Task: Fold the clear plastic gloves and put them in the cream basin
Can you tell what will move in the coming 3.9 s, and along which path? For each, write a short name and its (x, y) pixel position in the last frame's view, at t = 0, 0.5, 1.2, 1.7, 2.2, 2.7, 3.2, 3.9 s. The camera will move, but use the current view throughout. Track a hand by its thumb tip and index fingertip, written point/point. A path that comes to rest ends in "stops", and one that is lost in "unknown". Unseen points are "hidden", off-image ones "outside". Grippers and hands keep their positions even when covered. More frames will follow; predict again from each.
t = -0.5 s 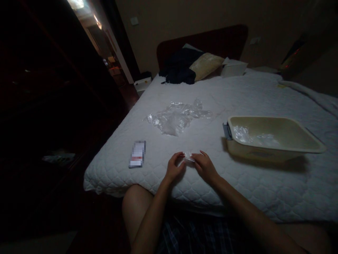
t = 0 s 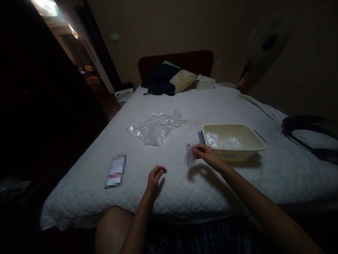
clear plastic glove: (190, 154) (243, 126) (235, 140) (232, 141) stops
right hand: (193, 150)/(192, 151) (242, 123)/(241, 125) (235, 137)/(232, 134) (231, 144)/(227, 141) (233, 144)/(226, 140) (212, 125)/(209, 124) (162, 138)/(158, 137) (156, 146)/(154, 145)

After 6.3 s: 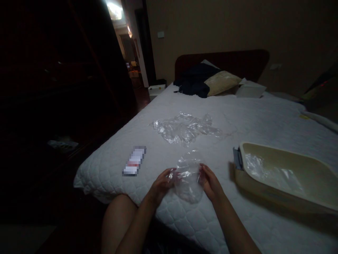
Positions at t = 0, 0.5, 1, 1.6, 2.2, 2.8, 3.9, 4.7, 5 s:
clear plastic glove: (187, 179) (185, 196) (184, 186) (188, 180) (188, 180) (190, 184) (190, 182) (188, 180) (188, 181)
left hand: (170, 176)/(175, 170) (178, 174)/(179, 178) (173, 170)/(174, 172) (177, 167)/(177, 171) (174, 173)/(174, 168) (178, 182)/(182, 174) (179, 181)/(181, 171) stops
right hand: (202, 167)/(202, 165) (196, 171)/(192, 169) (197, 169)/(197, 165) (200, 163)/(200, 161) (208, 166)/(206, 165) (212, 204)/(207, 203) (217, 198)/(213, 194) (198, 178)/(197, 179) (204, 196)/(202, 195)

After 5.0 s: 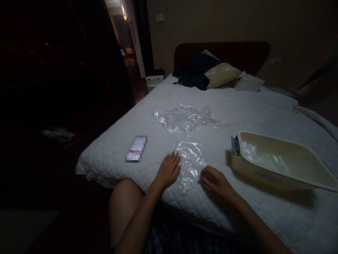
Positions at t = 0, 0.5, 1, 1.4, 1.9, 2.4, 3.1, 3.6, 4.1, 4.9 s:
left hand: (179, 167)/(182, 158) (180, 167)/(182, 158) (179, 167)/(182, 158) (174, 160)/(178, 156) (177, 163)/(179, 160) (183, 166)/(184, 165) (224, 191)/(222, 189) (217, 180)/(218, 175) (196, 171)/(196, 164) (186, 170)/(191, 166)
right hand: (203, 178)/(202, 178) (200, 196)/(198, 195) (193, 201)/(190, 202) (194, 204)/(193, 205) (200, 199)/(196, 197) (225, 170)/(223, 171) (229, 166)/(225, 167) (228, 167)/(224, 168) (219, 166)/(214, 167) (211, 160)/(208, 161)

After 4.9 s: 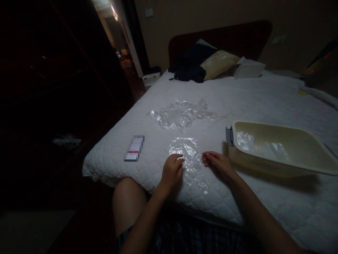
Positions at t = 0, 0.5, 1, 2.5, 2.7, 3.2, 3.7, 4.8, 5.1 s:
left hand: (180, 165)/(185, 161) (168, 146)/(168, 148) (170, 148)/(169, 147) (170, 148)/(170, 147) (170, 149)/(169, 148) (171, 149)/(170, 149) (170, 150)/(170, 149) (169, 148)/(168, 148) (166, 146)/(166, 147)
right hand: (205, 154)/(203, 154) (198, 147)/(197, 149) (198, 147)/(196, 147) (196, 148)/(197, 147) (196, 148)/(196, 148) (196, 148)/(196, 147) (197, 149)/(198, 148) stops

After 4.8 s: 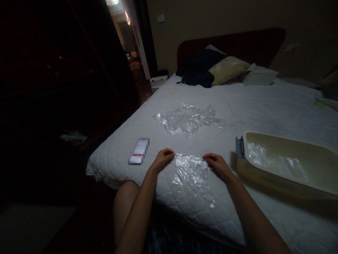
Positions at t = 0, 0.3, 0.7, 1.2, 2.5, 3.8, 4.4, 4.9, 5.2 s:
left hand: (175, 154)/(173, 154) (172, 152)/(171, 153) (171, 153)/(170, 154) (184, 158)/(187, 156) (179, 162)/(178, 163) (180, 167)/(179, 164) (179, 169)/(179, 167) (177, 165)/(178, 164) (175, 165)/(176, 159)
right hand: (205, 159)/(203, 158) (205, 159)/(203, 157) (209, 158)/(207, 155) (196, 156)/(192, 154) (209, 167)/(208, 164) (207, 168)/(205, 165) (209, 169)/(206, 166) (211, 166)/(208, 164) (212, 164)/(212, 164)

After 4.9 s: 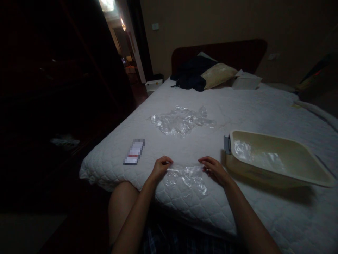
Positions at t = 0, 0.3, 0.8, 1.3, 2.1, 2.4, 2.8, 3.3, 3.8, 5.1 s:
clear plastic glove: (185, 177) (186, 177) (184, 178) (187, 177) (187, 177) (187, 177) (187, 169) (187, 170) (187, 173) (184, 175)
left hand: (172, 164)/(173, 163) (170, 164)/(170, 159) (180, 174)/(182, 172) (172, 169)/(174, 170) (176, 174)/(172, 171) (175, 176)/(173, 172) (177, 165)/(174, 165) (173, 168)/(173, 165) (173, 168)/(172, 166) (180, 188)/(183, 174)
right hand: (203, 163)/(201, 162) (204, 162)/(204, 162) (189, 171)/(188, 171) (201, 168)/(202, 172) (201, 171)/(203, 170) (202, 175)/(202, 167) (200, 166)/(200, 164) (200, 168)/(200, 161) (201, 170)/(202, 169) (191, 190)/(187, 173)

